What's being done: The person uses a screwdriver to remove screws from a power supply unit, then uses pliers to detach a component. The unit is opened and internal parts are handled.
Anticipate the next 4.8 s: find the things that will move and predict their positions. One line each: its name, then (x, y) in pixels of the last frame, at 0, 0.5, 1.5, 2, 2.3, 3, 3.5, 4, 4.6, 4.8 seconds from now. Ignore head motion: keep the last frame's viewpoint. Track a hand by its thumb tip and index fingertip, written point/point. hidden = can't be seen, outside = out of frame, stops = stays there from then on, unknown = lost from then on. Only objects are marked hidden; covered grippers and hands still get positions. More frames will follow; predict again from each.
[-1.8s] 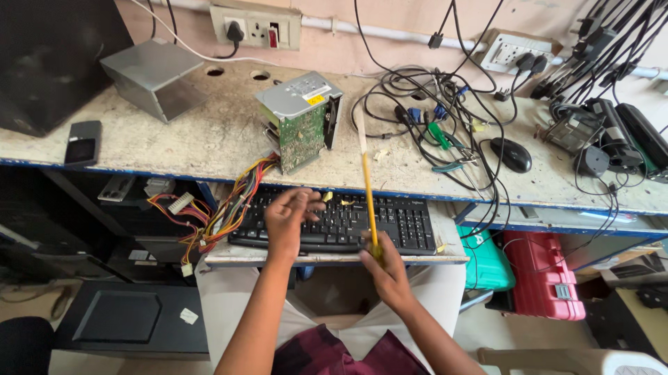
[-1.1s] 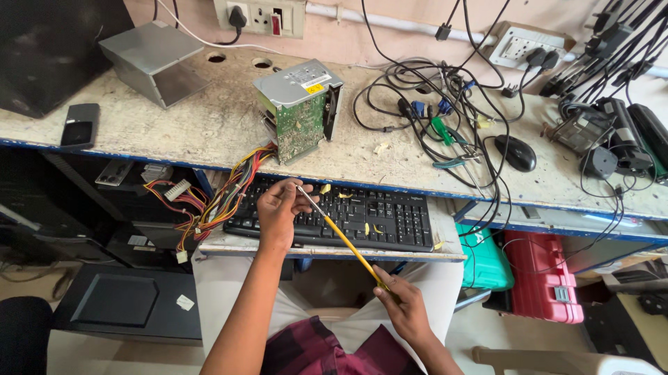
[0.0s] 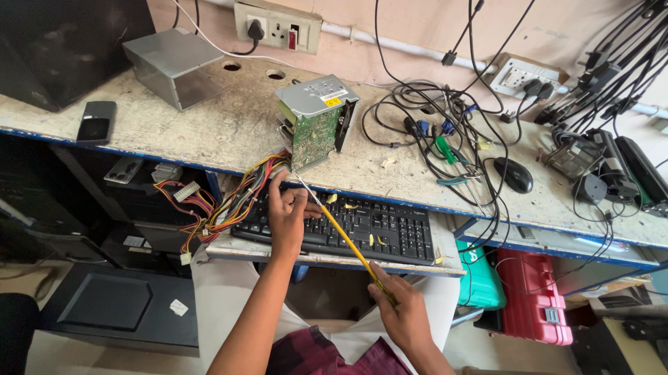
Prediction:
long yellow screwdriver: (349, 243) (350, 236) (353, 240) (352, 246) (351, 248) (358, 242) (365, 241) (393, 234) (388, 221) (385, 219)
left hand: (303, 192)/(288, 173) (307, 190)/(288, 169) (290, 187)/(292, 177) (286, 186)/(292, 187) (286, 186)/(293, 189) (280, 181)/(276, 169) (281, 186)/(275, 163) (300, 191)/(293, 167) (304, 176)/(289, 173) (307, 177)/(287, 170)
right hand: (373, 289)/(373, 263) (376, 283)/(376, 254) (381, 287)/(381, 260) (385, 295)/(383, 267) (384, 295)/(382, 268) (383, 293)/(384, 268) (388, 289)/(390, 264) (426, 273)/(429, 257) (429, 253)/(425, 235) (426, 251)/(422, 234)

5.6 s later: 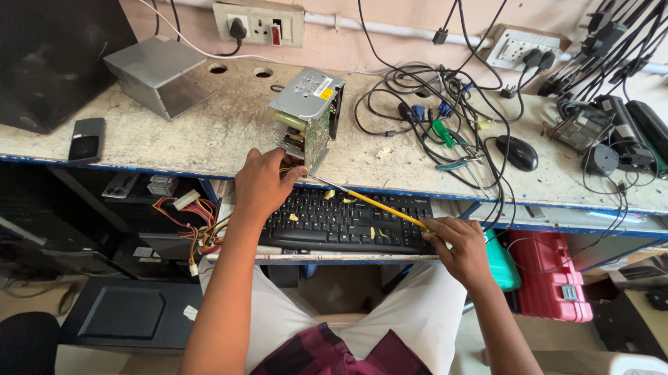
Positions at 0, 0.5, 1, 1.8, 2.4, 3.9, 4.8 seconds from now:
long yellow screwdriver: (385, 207) (385, 206) (386, 205) (386, 204) (393, 193) (394, 189) (398, 183)
right hand: (427, 236)/(423, 220) (427, 234)/(423, 218) (428, 232)/(424, 216) (428, 231)/(425, 216) (434, 212)/(446, 201) (475, 198)/(482, 185) (460, 192)/(482, 181)

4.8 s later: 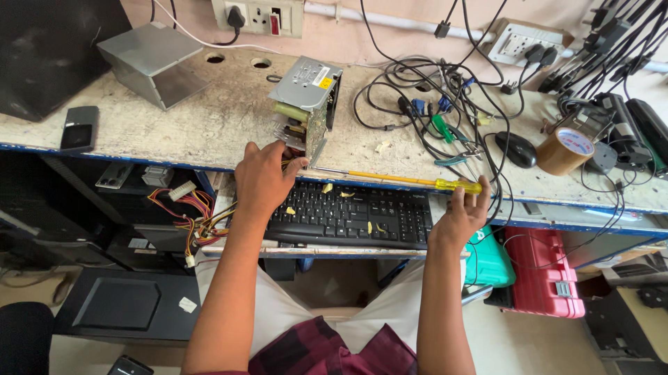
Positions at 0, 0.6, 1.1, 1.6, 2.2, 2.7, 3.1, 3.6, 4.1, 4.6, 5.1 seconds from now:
right hand: (458, 188)/(480, 177) (464, 203)/(478, 193) (464, 204)/(483, 193) (471, 206)/(470, 196) (485, 196)/(490, 177) (472, 197)/(478, 185) (464, 190)/(479, 179) (463, 199)/(489, 184) (464, 201)/(476, 191) (469, 201)/(479, 192) (456, 204)/(476, 192)

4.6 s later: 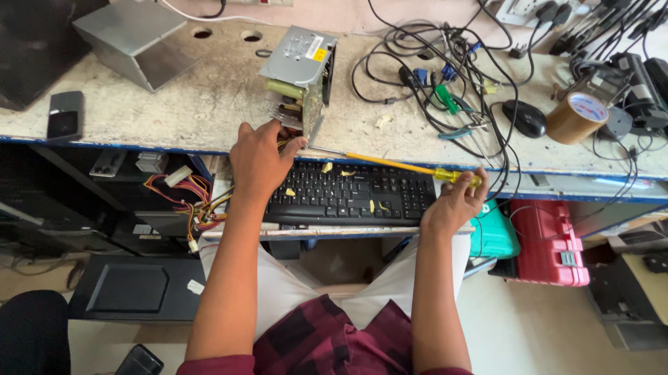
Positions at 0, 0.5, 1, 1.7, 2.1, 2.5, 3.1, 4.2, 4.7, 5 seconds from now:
long yellow screwdriver: (395, 164) (391, 162) (393, 160) (391, 164) (394, 161) (390, 161) (389, 161) (426, 138) (420, 131) (422, 126)
open power supply unit with coloured wires: (297, 84) (297, 84) (296, 83) (296, 83) (297, 84) (294, 83) (293, 83) (294, 79) (277, 84) (277, 84)
left hand: (304, 142)/(286, 139) (303, 142)/(283, 138) (301, 141)/(283, 137) (302, 141)/(283, 137) (302, 140)/(284, 137) (301, 141)/(282, 136) (299, 141)/(280, 138) (295, 116)/(256, 73) (294, 133)/(229, 91) (263, 206)/(221, 181)
right hand: (474, 175)/(485, 164) (461, 178)/(481, 165) (458, 174)/(482, 162) (460, 174)/(474, 169) (464, 174)/(482, 161) (466, 171)/(470, 165) (460, 171)/(471, 163) (474, 185)/(473, 182) (447, 172)/(455, 165) (444, 165)/(476, 154)

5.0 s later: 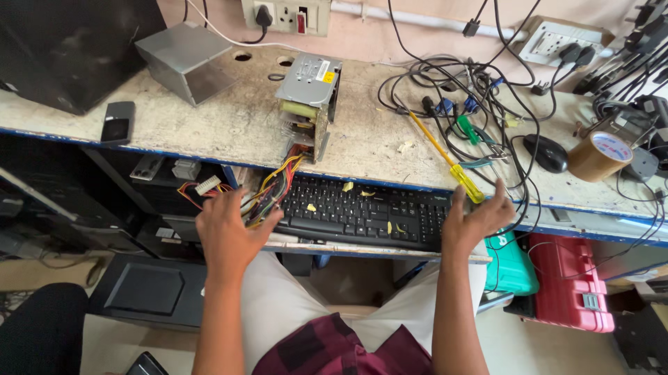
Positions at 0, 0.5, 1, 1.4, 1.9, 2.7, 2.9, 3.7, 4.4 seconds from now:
open power supply unit with coloured wires: (309, 106) (309, 106) (318, 104) (319, 106) (321, 108) (327, 113) (327, 114) (284, 112) (280, 110)
left hand: (282, 218)/(245, 192) (236, 209)/(229, 197) (354, 213)/(336, 199) (336, 231)/(316, 204) (410, 279)/(361, 217) (307, 132)/(275, 98) (305, 125)/(292, 118) (274, 135)/(247, 118) (203, 88)/(184, 92)
right hand: (462, 193)/(495, 184) (294, 286)/(299, 253) (340, 298)/(334, 248) (269, 284)/(265, 261) (357, 272)/(360, 239) (447, 240)/(442, 211) (425, 238)/(430, 210) (335, 159)/(352, 121) (293, 158)/(321, 117)

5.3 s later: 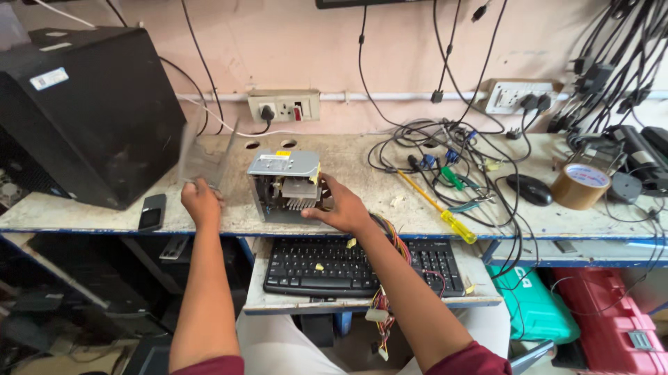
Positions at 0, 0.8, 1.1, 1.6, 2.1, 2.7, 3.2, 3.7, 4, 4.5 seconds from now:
grey U-shaped metal cover: (207, 156) (384, 139) (381, 159) (391, 166) (387, 150) (369, 161) (379, 159) (364, 169) (365, 159) (365, 168)
left hand: (201, 168)/(207, 177) (367, 176)/(377, 188) (368, 194)/(373, 211) (286, 212)/(287, 217) (236, 172)/(254, 182) (242, 173)/(266, 171) (254, 178)/(271, 171) (259, 172)/(266, 186) (253, 175)/(260, 181) (256, 180)/(261, 164)
right hand: (305, 212)/(319, 174) (421, 173)/(372, 169) (408, 173)/(364, 177) (405, 175)/(377, 160) (380, 164)/(379, 161) (401, 170)/(379, 159) (430, 180)/(383, 162) (402, 171)/(380, 164) (402, 160)/(388, 152) (401, 173)/(397, 154)

